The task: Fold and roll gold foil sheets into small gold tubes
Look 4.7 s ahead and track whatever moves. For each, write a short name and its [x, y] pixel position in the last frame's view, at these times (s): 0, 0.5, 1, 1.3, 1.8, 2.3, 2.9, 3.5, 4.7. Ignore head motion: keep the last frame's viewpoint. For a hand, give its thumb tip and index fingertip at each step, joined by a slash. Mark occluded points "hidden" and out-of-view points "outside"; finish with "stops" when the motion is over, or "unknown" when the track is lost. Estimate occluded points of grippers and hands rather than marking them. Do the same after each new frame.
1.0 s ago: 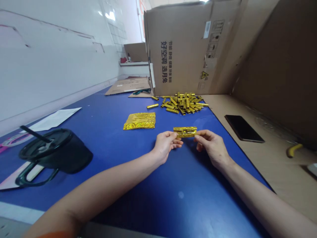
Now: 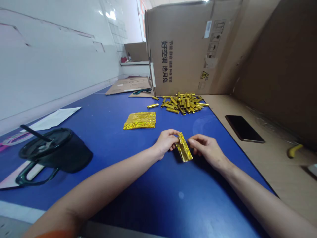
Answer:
gold foil piece (tube): [184, 147] [187, 150] [187, 150] [185, 153] [189, 163] [189, 160] [194, 154] [194, 153] [187, 148]
left hand: [179, 141]/[182, 135] [187, 144]/[186, 137] [182, 146]/[188, 138] [183, 145]/[188, 139] [184, 152]/[194, 145] [185, 153]/[195, 142] [189, 157]/[199, 143] [190, 157]/[195, 144] [185, 148]/[187, 145]
right hand: [189, 140]/[189, 143] [187, 141]/[192, 149] [190, 138]/[194, 150] [188, 143]/[192, 152] [189, 151]/[196, 158] [189, 146]/[195, 155] [195, 143]/[200, 151] [191, 138]/[197, 148] [194, 146]/[187, 145]

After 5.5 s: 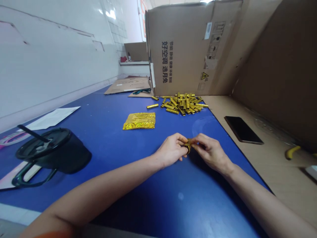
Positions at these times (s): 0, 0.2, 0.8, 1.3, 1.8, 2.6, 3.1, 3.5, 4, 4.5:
gold foil piece (tube): [187, 147] [188, 148] [189, 145] [190, 138] [187, 139] [183, 144] [184, 145] [182, 144] [183, 148] [184, 147]
left hand: [185, 151]/[188, 143] [184, 151]/[189, 143] [190, 151]/[190, 144] [184, 145]/[190, 135] [186, 140]/[189, 137] [174, 145]/[182, 141] [179, 148]/[187, 140] [180, 146]/[186, 141] [184, 150]/[190, 143] [181, 146]/[187, 143]
right hand: [194, 144]/[189, 146] [195, 145]/[188, 145] [195, 143]/[190, 142] [196, 135]/[196, 131] [195, 136]/[198, 135] [191, 141]/[188, 144] [193, 140]/[193, 144] [192, 140]/[191, 145] [191, 142]/[194, 147] [191, 141]/[192, 142]

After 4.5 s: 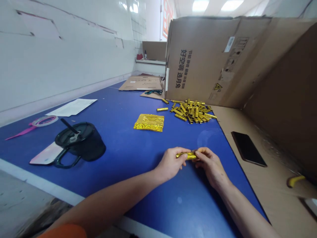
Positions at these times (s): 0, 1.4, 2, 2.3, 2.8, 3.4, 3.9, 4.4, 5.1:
left hand: [186, 155]/[191, 153] [189, 155]/[188, 152] [188, 154]/[188, 152] [187, 152]/[187, 153] [184, 148]/[183, 148] [185, 152]/[185, 149] [185, 153]/[186, 151] [190, 160]/[195, 154] [186, 156]/[188, 156]
right hand: [196, 152]/[196, 153] [193, 156]/[191, 154] [194, 153]/[192, 157] [195, 153]/[190, 156] [194, 155]/[193, 148] [195, 154]/[193, 150] [198, 151]/[193, 151] [194, 155]/[196, 162] [192, 155]/[191, 156]

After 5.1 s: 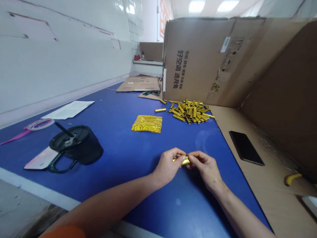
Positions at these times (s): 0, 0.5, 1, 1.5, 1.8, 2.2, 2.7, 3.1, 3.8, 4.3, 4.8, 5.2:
gold foil piece (tube): [184, 161] [186, 158] [186, 156] [189, 151] [188, 151] [185, 153] [185, 154] [185, 157] [182, 156] [181, 153] [182, 157] [186, 159]
left hand: [184, 157]/[187, 157] [183, 152]/[182, 155] [182, 151]/[181, 151] [180, 146]/[176, 147] [181, 150]/[181, 150] [178, 150]/[176, 153] [184, 153]/[183, 148] [183, 151]/[182, 151] [179, 146]/[177, 152] [176, 144]/[173, 150] [177, 148]/[174, 151] [187, 162]/[192, 156]
right hand: [190, 156]/[189, 157] [190, 156]/[188, 156] [193, 155]/[190, 153] [195, 154]/[194, 150] [194, 156]/[191, 152] [191, 159]/[187, 155] [192, 158]/[188, 156] [191, 156]/[187, 154] [191, 155]/[186, 157] [192, 155]/[191, 152] [191, 159]/[187, 160] [190, 157]/[187, 158]

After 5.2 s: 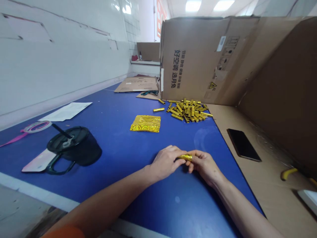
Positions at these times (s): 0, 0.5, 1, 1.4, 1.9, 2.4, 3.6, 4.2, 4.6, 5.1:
gold foil piece (tube): [185, 157] [182, 155] [183, 152] [182, 151] [182, 151] [184, 152] [182, 121] hidden hidden hidden
left hand: [185, 161]/[190, 154] [184, 160]/[186, 152] [182, 152]/[182, 149] [181, 150]/[180, 148] [179, 149]/[179, 146] [181, 151]/[180, 148] [187, 125]/[186, 121] [188, 114]/[186, 111] [159, 111]/[156, 109] [149, 129]/[144, 123]
right hand: [188, 155]/[186, 156] [188, 155]/[185, 153] [190, 152]/[188, 153] [190, 153]/[189, 149] [192, 150]/[188, 148] [188, 154]/[187, 151] [191, 150]/[189, 152] [189, 150]/[187, 154] stops

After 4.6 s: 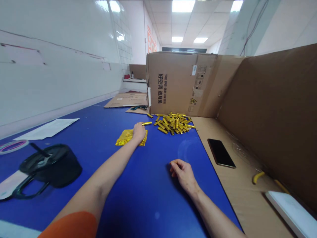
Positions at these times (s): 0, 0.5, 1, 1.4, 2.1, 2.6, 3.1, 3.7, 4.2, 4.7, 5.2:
gold foil sheet with tan paper backing: [130, 138] [135, 139] [133, 140] [133, 130] [132, 139] [132, 140] [132, 139] [152, 174] [163, 167] stops
left hand: [146, 126]/[144, 123] [136, 143]/[132, 137] [136, 143]/[135, 140] [128, 132]/[130, 131] [137, 148]/[137, 145] [133, 142]/[134, 145] [134, 147]/[135, 148] [160, 155]/[161, 157] [169, 156]/[172, 148] [171, 171]/[171, 155] [169, 176]/[172, 157]
right hand: [172, 162]/[170, 167] [172, 163]/[171, 167] [172, 162]/[172, 166] [172, 163]/[172, 167] [172, 163]/[172, 167] [172, 164]/[171, 168] [172, 163]/[172, 167] [185, 155]/[186, 151] [168, 173]/[167, 161] [171, 170]/[179, 157] [152, 169]/[159, 154]

